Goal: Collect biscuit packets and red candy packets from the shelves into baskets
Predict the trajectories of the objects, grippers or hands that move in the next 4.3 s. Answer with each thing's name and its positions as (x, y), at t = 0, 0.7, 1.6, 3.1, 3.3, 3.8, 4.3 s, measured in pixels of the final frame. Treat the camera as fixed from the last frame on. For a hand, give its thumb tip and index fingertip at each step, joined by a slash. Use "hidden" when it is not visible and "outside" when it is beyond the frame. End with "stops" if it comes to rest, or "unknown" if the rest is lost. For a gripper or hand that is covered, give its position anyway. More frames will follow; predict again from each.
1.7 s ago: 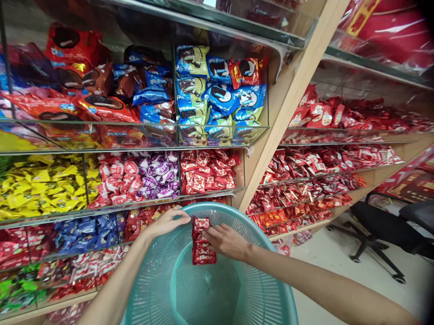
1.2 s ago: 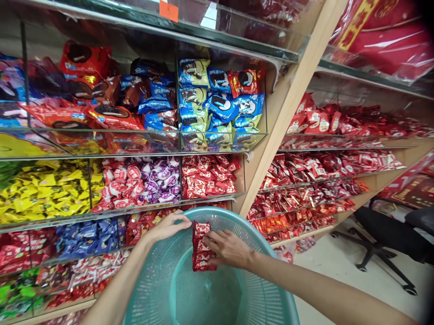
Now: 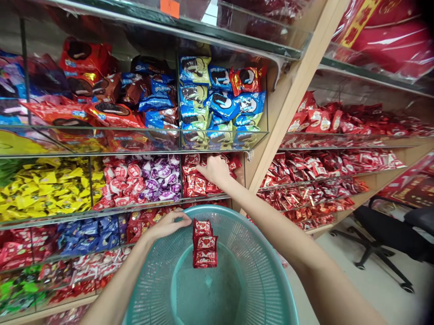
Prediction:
red candy packet: hidden (211, 161) (229, 244) (225, 255) stops
right hand: (198, 165)/(208, 164) (206, 164)/(212, 162) (239, 241)/(232, 240) unknown

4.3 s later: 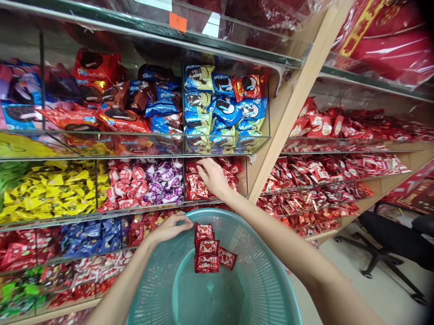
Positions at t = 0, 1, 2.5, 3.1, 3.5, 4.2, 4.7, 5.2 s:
red candy packet: (201, 166) hidden (227, 253) stops
red candy packet: hidden hidden hidden (209, 174) (222, 208) (230, 241) (227, 244) (226, 246)

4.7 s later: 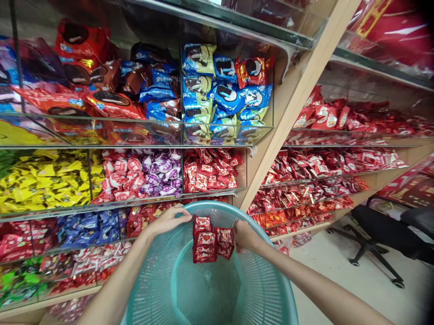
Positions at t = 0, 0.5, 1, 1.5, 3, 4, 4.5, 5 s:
red candy packet: hidden hidden hidden hidden (217, 181) (218, 173) (228, 208) (226, 227)
right hand: (234, 232)/(233, 236) (233, 230)/(235, 236) (213, 259)/(215, 261) (211, 242)/(218, 247) (209, 182)/(211, 184) (211, 172)/(210, 174) (243, 208)/(240, 205) (238, 225)/(232, 225)

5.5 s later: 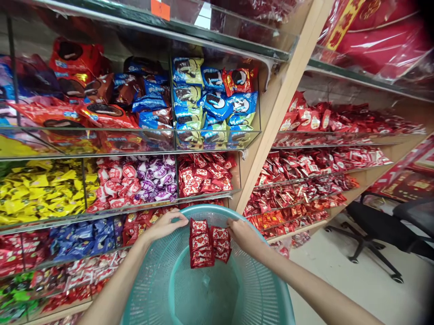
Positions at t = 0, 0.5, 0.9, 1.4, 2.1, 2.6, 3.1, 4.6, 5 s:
red candy packet: hidden (198, 187) (198, 214) (191, 223) (193, 223) (192, 223) (191, 220) (209, 216) (219, 227)
right hand: (231, 226)/(230, 228) (197, 197)/(193, 193) (213, 218)/(205, 211) (202, 231)/(196, 232) (203, 231)/(197, 232) (202, 234)/(199, 234) (202, 233)/(200, 235) (221, 223)/(217, 226) (228, 229)/(226, 236)

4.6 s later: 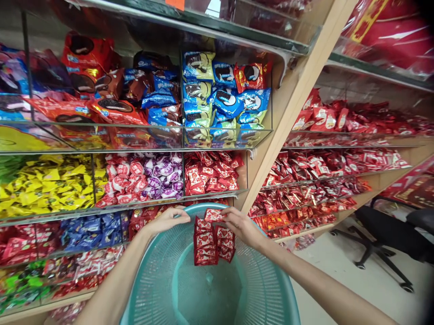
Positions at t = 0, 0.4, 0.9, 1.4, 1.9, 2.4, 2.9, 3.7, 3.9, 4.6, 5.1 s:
red candy packet: (214, 215) (224, 226) (221, 231) (223, 229) (223, 229) (223, 229) hidden hidden hidden hidden hidden
red candy packet: hidden hidden hidden hidden (237, 164) (228, 202) (223, 227) (227, 228) stops
red candy packet: hidden hidden hidden hidden hidden hidden hidden hidden hidden (230, 167) (235, 193)
right hand: (226, 223)/(222, 226) (233, 229)/(231, 236) (242, 231)/(232, 234) (226, 166)/(227, 164) (232, 168)/(232, 170) (235, 227)/(235, 229) (235, 236)/(231, 235) (229, 172)/(230, 172) (222, 161)/(224, 159) (243, 169)/(242, 173) (245, 189)/(241, 192)

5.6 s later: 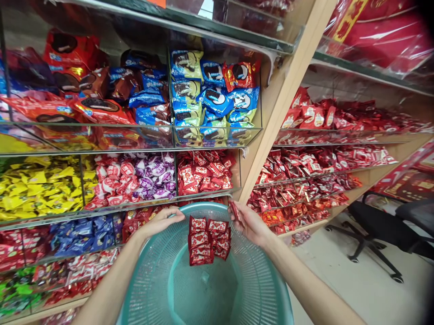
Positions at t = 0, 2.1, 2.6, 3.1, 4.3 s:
red candy packet: (235, 212) hidden (169, 237) (179, 223) (198, 238)
right hand: (234, 202)/(230, 204) (180, 234)/(170, 219) (178, 236)/(170, 232) (186, 232)/(184, 229) (226, 231)/(220, 226)

